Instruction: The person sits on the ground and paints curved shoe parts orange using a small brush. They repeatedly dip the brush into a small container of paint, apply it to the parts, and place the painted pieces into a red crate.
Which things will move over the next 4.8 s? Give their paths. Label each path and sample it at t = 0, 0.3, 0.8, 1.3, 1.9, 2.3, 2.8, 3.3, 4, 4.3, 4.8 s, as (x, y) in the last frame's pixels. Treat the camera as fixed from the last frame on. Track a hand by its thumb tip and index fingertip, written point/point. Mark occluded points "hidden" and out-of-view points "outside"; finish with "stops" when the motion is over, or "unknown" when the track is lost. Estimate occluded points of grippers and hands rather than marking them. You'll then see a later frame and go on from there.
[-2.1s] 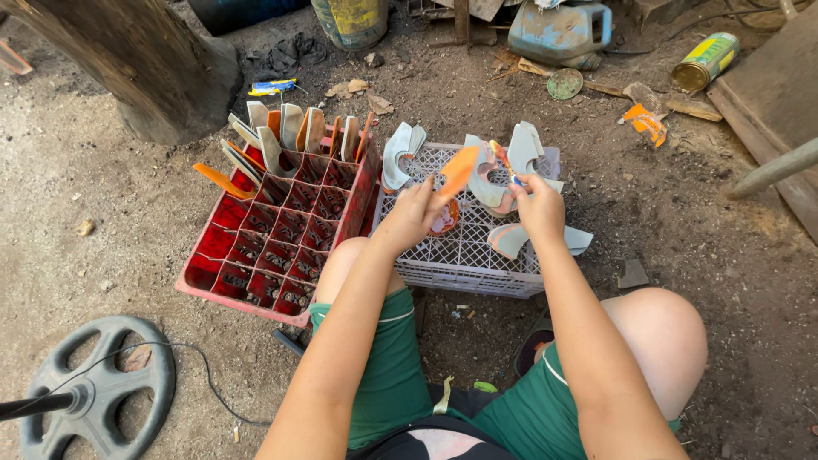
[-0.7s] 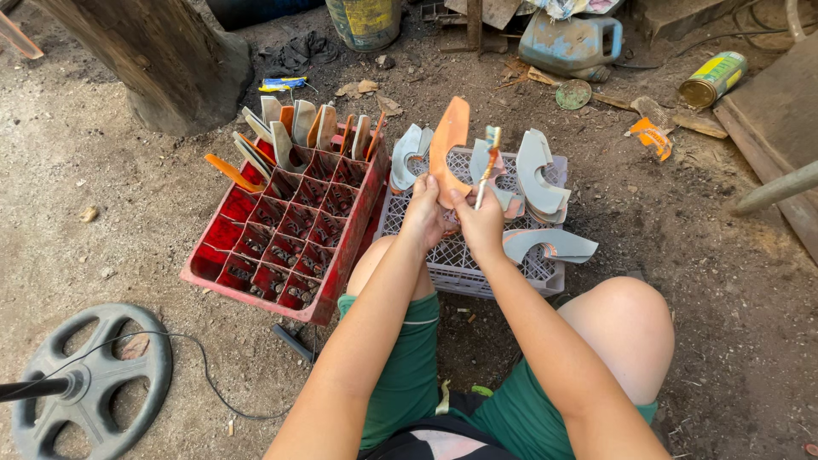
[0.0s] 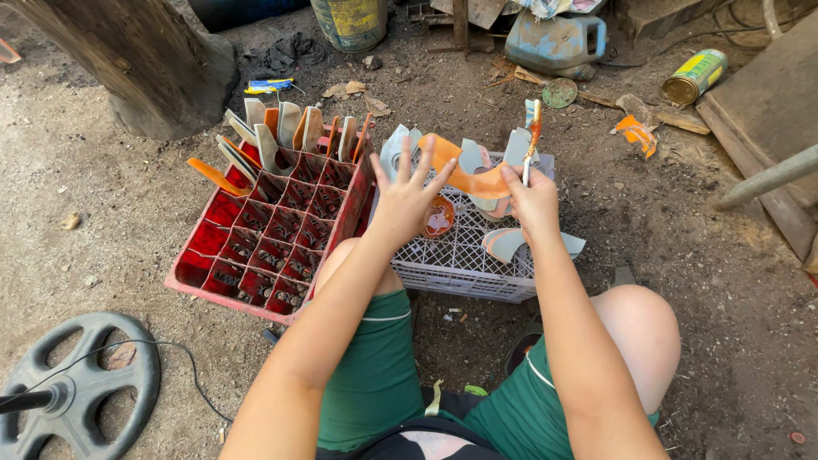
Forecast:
orange curved shoe part: (463, 174) (466, 193) (434, 173) (428, 172) (437, 184) (435, 182) (438, 199) (444, 207) (442, 211) (438, 196) (438, 196)
small paint-stained toothbrush: (532, 143) (519, 143) (457, 218) (476, 188) (474, 194) (464, 208) (486, 191) (477, 205) (489, 198) (490, 194) (472, 208)
left hand: (426, 208)/(450, 164) (439, 196)/(456, 180) (423, 207)/(417, 184) (412, 202)/(409, 188) (415, 214)/(416, 198) (417, 207)/(415, 196) (415, 214)/(420, 204) (411, 215)/(423, 206) (409, 214)/(420, 206) stops
right hand: (506, 168)/(503, 173) (501, 170)/(495, 177) (465, 223)/(469, 217) (488, 202)/(488, 200) (476, 213)/(477, 206) (472, 219)/(474, 212) (491, 204)/(492, 199) (492, 211)/(492, 202) (499, 213)/(496, 204) (499, 211)/(498, 201) (494, 212)/(490, 203)

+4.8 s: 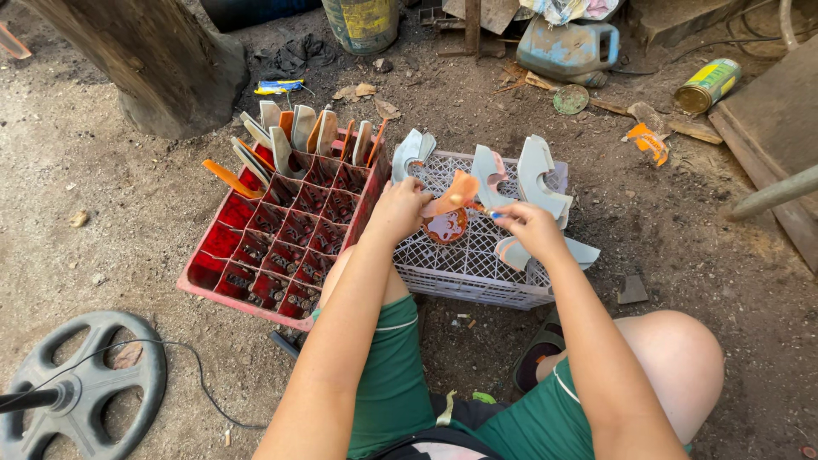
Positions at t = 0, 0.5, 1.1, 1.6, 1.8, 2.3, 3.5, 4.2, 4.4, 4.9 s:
orange curved shoe part: (451, 198) (443, 172) (417, 185) (436, 196) (441, 201) (433, 188) (429, 189) (445, 201) (434, 197) (423, 193)
small paint-stained toothbrush: (486, 211) (463, 225) (487, 181) (460, 196) (476, 192) (476, 184) (483, 177) (494, 176) (484, 177) (466, 222)
left hand: (422, 215)/(429, 203) (429, 211)/(426, 182) (403, 182)/(426, 184) (425, 192)/(447, 193) (429, 194)/(451, 197) (418, 188)/(441, 190) (415, 188)/(439, 189) (428, 198)/(454, 202) (421, 194)/(446, 198) (411, 187)/(432, 192)
right hand: (507, 215)/(504, 206) (468, 230)/(472, 228) (496, 200)/(495, 191) (477, 209)/(477, 198) (480, 205)/(481, 196) (481, 206)/(481, 194) (488, 197)/(489, 191) (500, 195)/(499, 188) (500, 195)/(498, 185) (473, 228)/(477, 227)

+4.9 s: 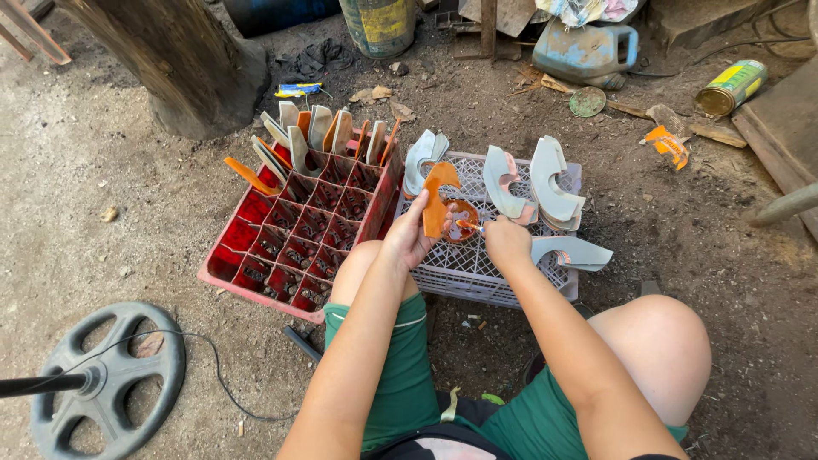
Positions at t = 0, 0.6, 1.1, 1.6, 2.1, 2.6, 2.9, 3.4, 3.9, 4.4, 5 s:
orange curved shoe part: (435, 197) (444, 197) (450, 196) (438, 188) (437, 187) (443, 190) (436, 187) (423, 193) (378, 179) (306, 163) (294, 144)
small paint-stained toothbrush: (477, 226) (480, 189) (468, 203) (476, 191) (491, 199) (507, 179) (484, 186) (467, 231) (453, 236) (419, 229) (419, 229)
left hand: (423, 191)/(443, 196) (435, 194)/(457, 198) (437, 196)/(459, 200) (425, 190)/(444, 188) (426, 192)/(444, 190) (429, 193)/(450, 194) (422, 191)/(446, 190) (415, 197)/(430, 187) (372, 181)/(381, 171) (301, 162)/(315, 152) (298, 149)/(316, 146)
right hand: (483, 232)/(487, 232) (484, 208)/(489, 199) (484, 211)/(485, 201) (483, 211)/(489, 198) (497, 210)/(502, 202) (506, 195)/(508, 186) (491, 205)/(496, 198) (469, 235)/(483, 221) (450, 197)/(461, 187) (328, 149)/(338, 139) (302, 111)/(308, 107)

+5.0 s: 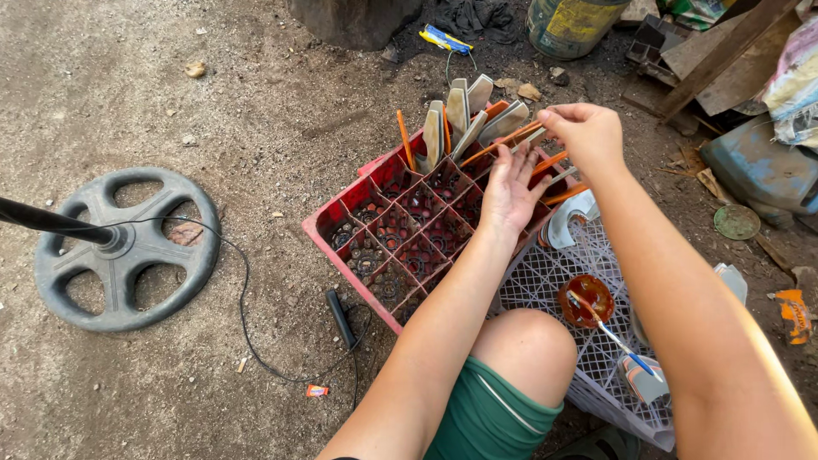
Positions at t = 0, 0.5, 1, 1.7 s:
orange curved shoe part: (502, 142) (491, 158) (485, 160) (507, 159)
left hand: (501, 147)/(513, 150) (511, 217)/(503, 206) (459, 173)/(453, 154) (469, 187)/(462, 166)
right hand: (543, 116)/(546, 112) (512, 154)/(515, 142) (502, 159)/(500, 148) (537, 161)/(530, 150)

